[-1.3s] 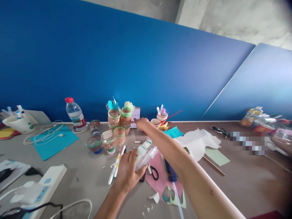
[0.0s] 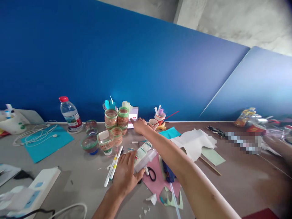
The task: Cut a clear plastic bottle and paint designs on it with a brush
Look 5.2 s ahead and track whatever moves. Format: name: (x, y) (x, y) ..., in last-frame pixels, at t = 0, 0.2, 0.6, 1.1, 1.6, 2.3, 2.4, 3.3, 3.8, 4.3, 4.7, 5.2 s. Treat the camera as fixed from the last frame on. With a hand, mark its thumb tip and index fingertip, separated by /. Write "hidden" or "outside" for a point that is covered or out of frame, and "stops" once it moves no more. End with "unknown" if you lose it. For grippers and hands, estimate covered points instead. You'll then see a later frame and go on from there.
clear plastic bottle: (144, 157) (144, 157) (143, 155) (143, 150) (140, 147) (150, 156) (150, 157) (155, 159) (137, 147) (133, 145) stops
white craft knife: (147, 170) (147, 170) (147, 170) (147, 170) (147, 170) (147, 170) (147, 170) (147, 170) (147, 170) (147, 170) (143, 163) (159, 148)
left hand: (139, 166)/(137, 151) (140, 166)/(137, 151) (139, 165)/(136, 150) (138, 162)/(131, 147) (135, 160)/(130, 146) (143, 168)/(142, 153) (141, 165)/(140, 154) (146, 171)/(146, 156) (133, 158)/(129, 143) unknown
right hand: (136, 128)/(131, 120) (135, 128)/(131, 119) (137, 120)/(135, 116) (179, 134)/(178, 141) (164, 141)/(166, 143) (170, 137)/(160, 135) (166, 141)/(161, 136) (173, 145)/(163, 137) (157, 139)/(155, 137) (146, 160)/(147, 156) (147, 166)/(149, 162) (160, 150)/(158, 160)

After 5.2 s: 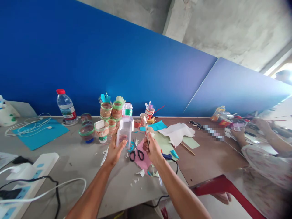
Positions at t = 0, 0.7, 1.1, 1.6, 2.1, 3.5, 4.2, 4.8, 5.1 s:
clear plastic bottle: (125, 129) (127, 131) (129, 132) (129, 132) (129, 132) (136, 137) (138, 140) (142, 144) (142, 149)
black-handled scissors: (136, 152) (136, 152) (136, 152) (136, 152) (135, 154) (156, 153) (159, 155) (156, 156) (154, 157)
white craft knife: (146, 130) (151, 115) (155, 97) (149, 103) hidden hidden hidden hidden hidden
left hand: (125, 139)/(119, 127) (127, 140)/(120, 129) (128, 141)/(121, 131) (127, 140)/(121, 131) (129, 141)/(123, 130) (133, 146)/(129, 134) (135, 149)/(131, 136) (137, 153)/(138, 142) (136, 154)/(140, 156)
right hand: (148, 133)/(146, 141) (151, 119)/(150, 120) (154, 103)/(153, 102) (149, 103)/(152, 100) (135, 156)/(136, 155) (160, 158)/(153, 152) (164, 161)/(158, 158) (160, 161)/(153, 156) (157, 162)/(150, 155)

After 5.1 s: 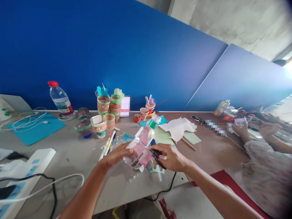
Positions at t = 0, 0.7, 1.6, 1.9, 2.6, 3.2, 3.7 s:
clear plastic bottle: (141, 146) (137, 155) (125, 133) (124, 133) (123, 132) (127, 133) (126, 131)
black-handled scissors: (153, 153) (149, 161) (151, 139) (142, 136) (139, 134) (138, 139) (138, 140)
clear bottle top with green label: hidden (152, 138) (135, 135) stops
left hand: (134, 151)/(139, 153) (131, 158)/(136, 161) (127, 140)/(124, 127) (128, 139)/(121, 127) (123, 134)/(120, 126) (125, 135)/(123, 126) (121, 133)/(125, 131)
right hand: (157, 159)/(149, 151) (151, 166)/(146, 163) (149, 137)/(147, 136) (140, 136)/(139, 133) (135, 142)/(142, 130) (136, 142)/(140, 131) (135, 144)/(137, 134)

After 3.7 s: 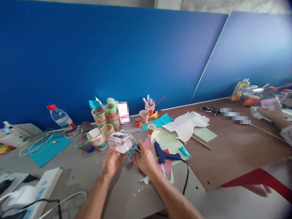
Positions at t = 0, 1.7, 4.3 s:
black-handled scissors: (137, 149) (135, 158) (132, 159)
red paintbrush: (156, 105) (156, 105) (161, 100)
left hand: (115, 146)/(121, 142) (122, 148)/(124, 145) unknown
right hand: (136, 152)/(137, 141) (135, 152)/(135, 154) (155, 102)/(154, 104)

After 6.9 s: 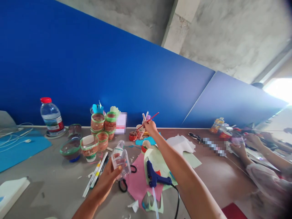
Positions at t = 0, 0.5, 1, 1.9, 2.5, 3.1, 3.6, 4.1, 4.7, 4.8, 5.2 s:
clear plastic bottle: (121, 164) (122, 164) (117, 160) (116, 158) (117, 158) (117, 158) (115, 160) (113, 159) stops
red paintbrush: (148, 120) (163, 126) (153, 148) (153, 152) (155, 150) (156, 149) (156, 149) (153, 149) (152, 149) stops
left hand: (121, 163)/(120, 155) (122, 169)/(122, 155) (112, 160)/(119, 156) (117, 160)/(114, 153) (115, 160)/(114, 153) (111, 159)/(113, 148) (108, 157)/(116, 151) (112, 160)/(119, 156) (116, 164)/(118, 159) (116, 164)/(118, 162) (115, 162)/(118, 155)
right hand: (144, 123)/(143, 125) (157, 122)/(158, 126) (156, 147)/(155, 148) (152, 151)/(151, 152) (154, 150)/(153, 150) (155, 148)/(155, 150) (154, 148)/(154, 149) (157, 148)/(156, 149) (154, 149)/(153, 149) (152, 149)/(151, 150) (152, 148)/(151, 149)

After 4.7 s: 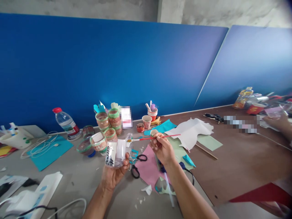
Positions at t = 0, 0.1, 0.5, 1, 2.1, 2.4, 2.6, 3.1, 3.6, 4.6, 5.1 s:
clear plastic bottle: (116, 153) (118, 153) (117, 152) (116, 148) (118, 147) (118, 148) (120, 148) (122, 148) (122, 149) (118, 154) (120, 148)
red paintbrush: (154, 137) (152, 139) (153, 139) (164, 134) (145, 114) (150, 117) (154, 120) (153, 135) (153, 137) (153, 138) (158, 135)
left hand: (121, 155)/(122, 151) (121, 155)/(123, 153) (120, 154)/(123, 147) (106, 149)/(112, 142) (110, 150)/(114, 145) (110, 150)/(115, 143) (111, 151)/(116, 145) (115, 149)/(119, 141) (116, 148)/(123, 144) (121, 156)/(126, 149) (112, 151)/(118, 144)
right hand: (156, 137)/(156, 137) (154, 137)/(154, 138) (154, 136)/(153, 138) (160, 132)/(159, 131) (138, 117)/(140, 116) unknown

